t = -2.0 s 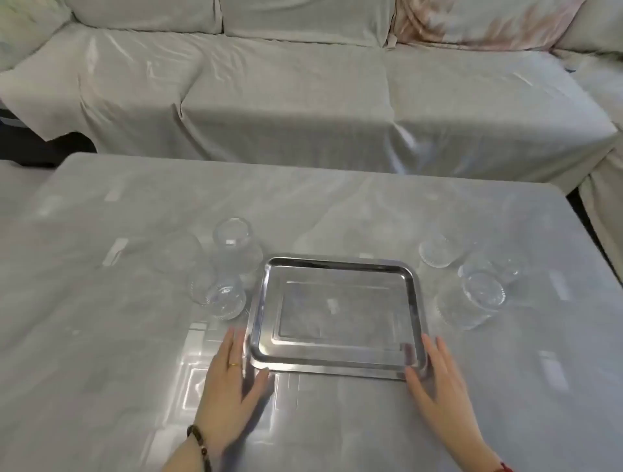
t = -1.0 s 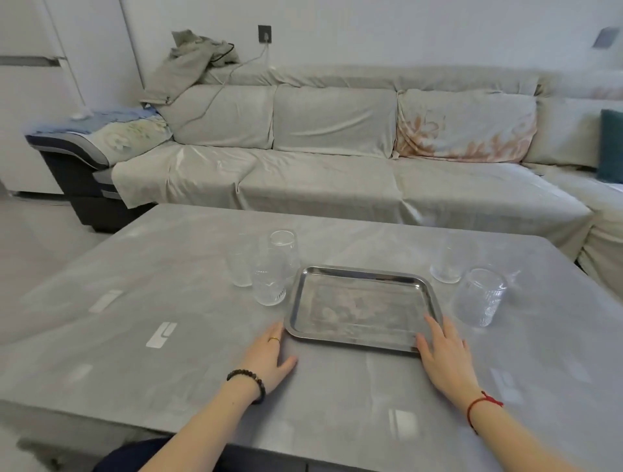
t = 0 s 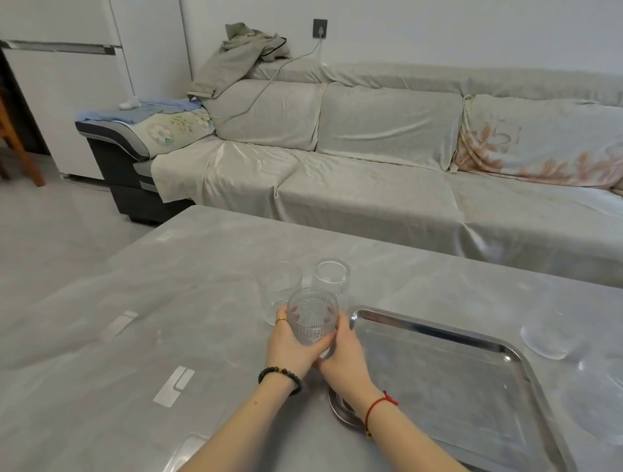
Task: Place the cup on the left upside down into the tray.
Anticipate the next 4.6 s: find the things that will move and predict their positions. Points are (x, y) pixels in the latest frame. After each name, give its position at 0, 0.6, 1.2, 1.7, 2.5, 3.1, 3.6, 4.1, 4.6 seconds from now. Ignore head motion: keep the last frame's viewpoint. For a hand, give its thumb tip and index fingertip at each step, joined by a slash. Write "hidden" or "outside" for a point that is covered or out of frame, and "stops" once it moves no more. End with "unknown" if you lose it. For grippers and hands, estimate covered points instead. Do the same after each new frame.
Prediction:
clear ribbed glass cup: (312, 319) (399, 311) (381, 323) stops
clear ribbed glass cup: (279, 290) (279, 290) (279, 290) (279, 290) (279, 306) (431, 342) (442, 343) (436, 342) (436, 342)
left hand: (338, 330)/(297, 302) (366, 300)/(367, 327) (372, 340)/(361, 300) (292, 293)/(277, 261) (300, 304)/(262, 285) (416, 361)/(396, 377) (435, 368)/(422, 316) (416, 356)/(408, 324) (343, 419)/(328, 355)
right hand: (300, 352)/(323, 303) (381, 326)/(412, 289) (367, 323)/(396, 282) (317, 310)/(323, 272) (280, 331)/(296, 288) (434, 365)/(458, 322) (425, 344)/(456, 304) (425, 336)/(457, 294) (299, 324)/(346, 281)

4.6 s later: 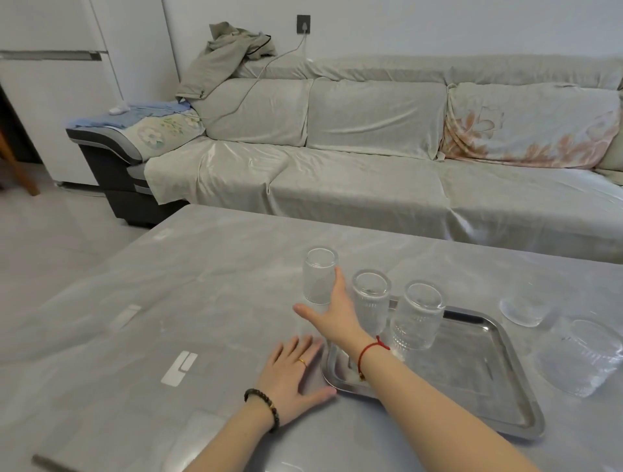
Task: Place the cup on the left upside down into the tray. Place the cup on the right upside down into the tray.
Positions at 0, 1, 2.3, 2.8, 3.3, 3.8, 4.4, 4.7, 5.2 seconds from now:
clear ribbed glass cup: (320, 274) (435, 296) (476, 322) stops
clear ribbed glass cup: (578, 355) (578, 355) (578, 355) (572, 348) (572, 356) (391, 345) (364, 338) (364, 343) (364, 343)
left hand: (336, 388)/(321, 333) (337, 384)/(321, 332) (391, 389)/(388, 351) (620, 376)/(558, 319) (618, 379)/(574, 322) (410, 364)/(381, 318) (376, 350)/(363, 313) (366, 381)/(335, 335) (362, 393)/(324, 331)
right hand: (292, 305)/(335, 265) (415, 311)/(444, 268) (597, 368)/outside (569, 365)/(607, 335) (565, 376)/(620, 344) (377, 372)/(408, 330) (355, 359)/(382, 315) (434, 354)/(449, 314) (533, 324)/(562, 296)

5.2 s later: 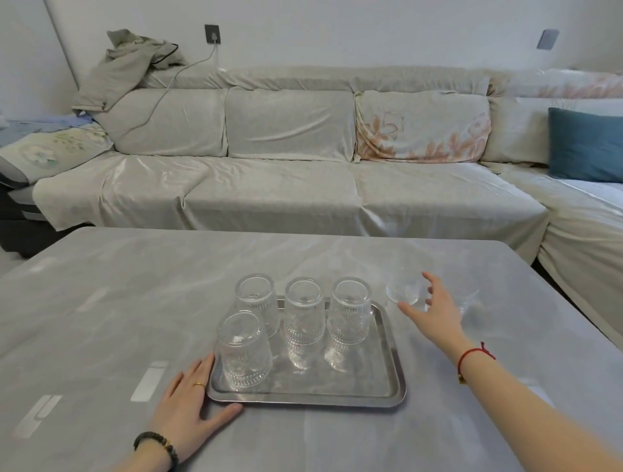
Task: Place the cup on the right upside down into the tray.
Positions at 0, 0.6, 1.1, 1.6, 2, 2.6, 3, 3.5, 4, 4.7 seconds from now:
clear ribbed glass cup: (406, 279) (396, 286) (395, 295) (327, 368) (300, 348) (299, 354) (306, 349) stops
clear ribbed glass cup: (455, 298) (455, 298) (455, 298) (455, 298) (455, 298) (455, 298) (455, 298) (455, 298) (451, 302) (414, 323)
left hand: (243, 399)/(210, 343) (242, 398)/(210, 342) (243, 398)/(210, 346) (242, 399)/(211, 345) (227, 392)/(203, 338) (320, 373)/(264, 319) (314, 376)/(283, 323) (256, 377)/(267, 360) (246, 400)/(226, 336) (251, 396)/(223, 333)
right hand: (397, 303)/(420, 274) (399, 275)/(405, 277) (432, 297)/(411, 286) (287, 360)/(308, 350) (314, 362)/(300, 321) (296, 376)/(269, 326) (305, 365)/(319, 326) (430, 317)/(453, 297) (429, 306)/(471, 292) (410, 331)/(423, 289)

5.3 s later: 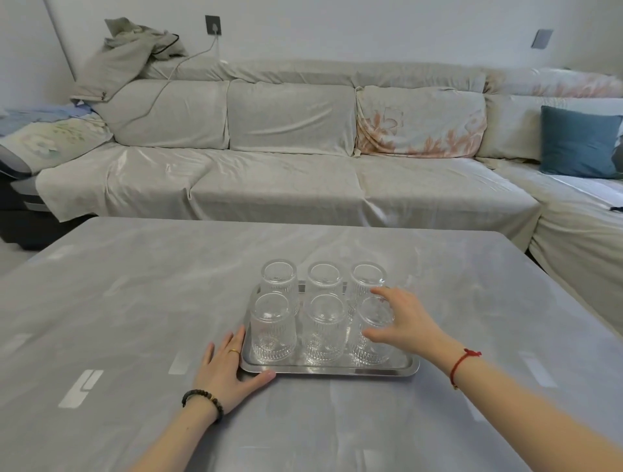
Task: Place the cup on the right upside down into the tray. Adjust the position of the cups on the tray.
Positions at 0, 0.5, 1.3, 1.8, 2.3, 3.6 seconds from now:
left hand: (275, 367)/(240, 319) (275, 333)/(243, 290) (270, 278)/(253, 258) (288, 277)/(272, 256) (270, 322)/(254, 287) (270, 373)/(253, 323)
right hand: (362, 330)/(367, 285) (332, 350)/(339, 322) (376, 279)/(372, 262) (330, 277)/(329, 260) (379, 266)/(374, 264) (321, 384)/(322, 349)

